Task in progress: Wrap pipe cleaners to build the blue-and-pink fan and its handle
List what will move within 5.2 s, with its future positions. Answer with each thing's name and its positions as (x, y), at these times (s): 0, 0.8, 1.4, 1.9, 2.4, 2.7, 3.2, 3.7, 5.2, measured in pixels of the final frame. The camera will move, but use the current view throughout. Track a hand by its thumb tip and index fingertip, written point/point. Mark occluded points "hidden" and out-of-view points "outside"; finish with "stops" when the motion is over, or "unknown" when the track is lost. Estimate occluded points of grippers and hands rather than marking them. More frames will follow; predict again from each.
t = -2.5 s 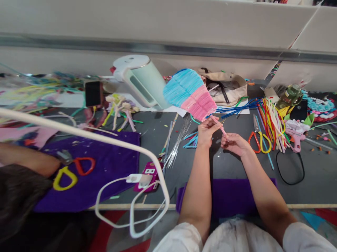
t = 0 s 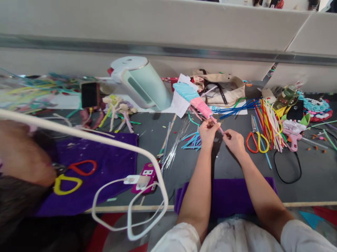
blue-and-pink pipe cleaner fan: (196, 103) (211, 98) (211, 98) (211, 99) (240, 111) (249, 111) (251, 107) (249, 108) (192, 99)
left hand: (221, 123)/(217, 121) (223, 126)/(222, 122) (223, 126)/(221, 121) (224, 126)/(223, 122) (243, 136)/(242, 136) (242, 136)/(243, 137) (244, 144)/(243, 140) (240, 143)/(242, 136) (203, 116)/(203, 125)
right hand: (225, 136)/(223, 136) (225, 138)/(221, 138) (224, 139)/(221, 139) (225, 138)/(223, 139) (240, 124)/(240, 124) (247, 122)/(247, 123) (250, 121)/(246, 122) (248, 122)/(245, 122) (225, 122)/(225, 123)

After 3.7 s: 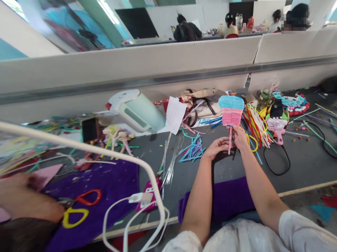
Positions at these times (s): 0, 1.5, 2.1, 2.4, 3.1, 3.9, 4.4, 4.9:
blue-and-pink pipe cleaner fan: (232, 114) (181, 116) (179, 119) (201, 118) (211, 119) (221, 121) (217, 119) (216, 125)
left hand: (229, 146)/(231, 139) (192, 129)/(194, 137) (188, 129)/(194, 137) (206, 128)/(210, 134) (214, 131)/(215, 130) (217, 134)/(219, 134) (216, 132)/(218, 132) (211, 130)/(213, 128)
right hand: (233, 126)/(231, 127) (214, 130)/(214, 131) (214, 132)/(215, 133) (217, 126)/(215, 128) (219, 127)/(219, 129) (221, 129)/(222, 129) (229, 121)/(226, 123) (222, 124)/(221, 126)

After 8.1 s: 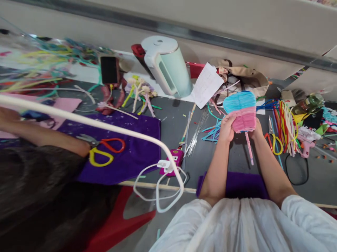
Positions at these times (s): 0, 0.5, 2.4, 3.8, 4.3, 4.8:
blue-and-pink pipe cleaner fan: (243, 115) (273, 126) (265, 145) (246, 137) stops
left hand: (237, 114)/(237, 114) (243, 114)/(243, 113) (235, 126)/(236, 121) (243, 139)/(242, 132) (248, 145)/(250, 137) (250, 147)/(252, 140)
right hand: (247, 114)/(242, 117) (280, 134)/(278, 132) (276, 151)/(272, 150) (265, 163)/(264, 165) (267, 170)/(269, 173) (273, 148)/(272, 147)

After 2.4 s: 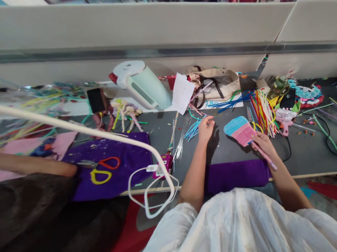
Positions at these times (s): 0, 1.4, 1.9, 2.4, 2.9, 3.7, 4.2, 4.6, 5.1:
blue-and-pink pipe cleaner fan: (242, 133) (228, 131) stops
left hand: (213, 122)/(215, 118) (225, 132)/(224, 127) (231, 137)/(231, 130) (233, 139)/(234, 131) (232, 138)/(233, 131) (213, 125)/(213, 123) (214, 125)/(211, 120) (214, 125)/(212, 121) (216, 126)/(214, 122)
right hand: (250, 136)/(250, 136) (248, 150)/(248, 152) (251, 156)/(253, 158) (253, 135)/(253, 134) (250, 129)/(252, 124) (270, 119)/(268, 123) (258, 118)/(257, 120) (269, 119)/(268, 120) (280, 122)/(278, 123)

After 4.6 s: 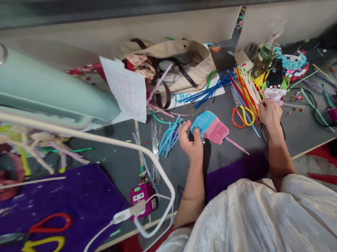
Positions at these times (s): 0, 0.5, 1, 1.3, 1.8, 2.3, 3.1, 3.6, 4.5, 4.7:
long pink pipe cleaner: hidden hidden hidden hidden (257, 90) (308, 112) (228, 161) (275, 142) (290, 141) (242, 152)
left hand: (196, 130)/(191, 124) (198, 129)/(195, 124) (198, 129)/(196, 124) (198, 130)/(195, 124) (198, 130)/(196, 125) (202, 130)/(201, 124) (258, 141)/(257, 139) unknown
right hand: (261, 105)/(259, 106) (272, 105)/(269, 106) (256, 113)/(253, 112) (256, 111)/(256, 113) (267, 109)/(266, 109) (335, 112)/(327, 112) outside/(330, 124) (312, 128)/(306, 127) (251, 139)/(248, 135) (238, 141)/(241, 141)

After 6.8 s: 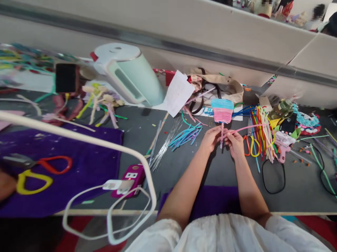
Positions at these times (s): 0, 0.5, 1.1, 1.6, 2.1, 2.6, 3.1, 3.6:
long pink pipe cleaner: (244, 129) (240, 127) (244, 128) (241, 126) (237, 112) (234, 112) (237, 112) (238, 111)
left hand: (223, 128)/(224, 126) (226, 134)/(225, 126) (225, 142)/(228, 143) (229, 146)/(229, 144) stops
right hand: (228, 133)/(228, 133) (225, 135)/(227, 137) (231, 136)/(230, 139) (232, 136)/(232, 141) (228, 138)/(229, 139) stops

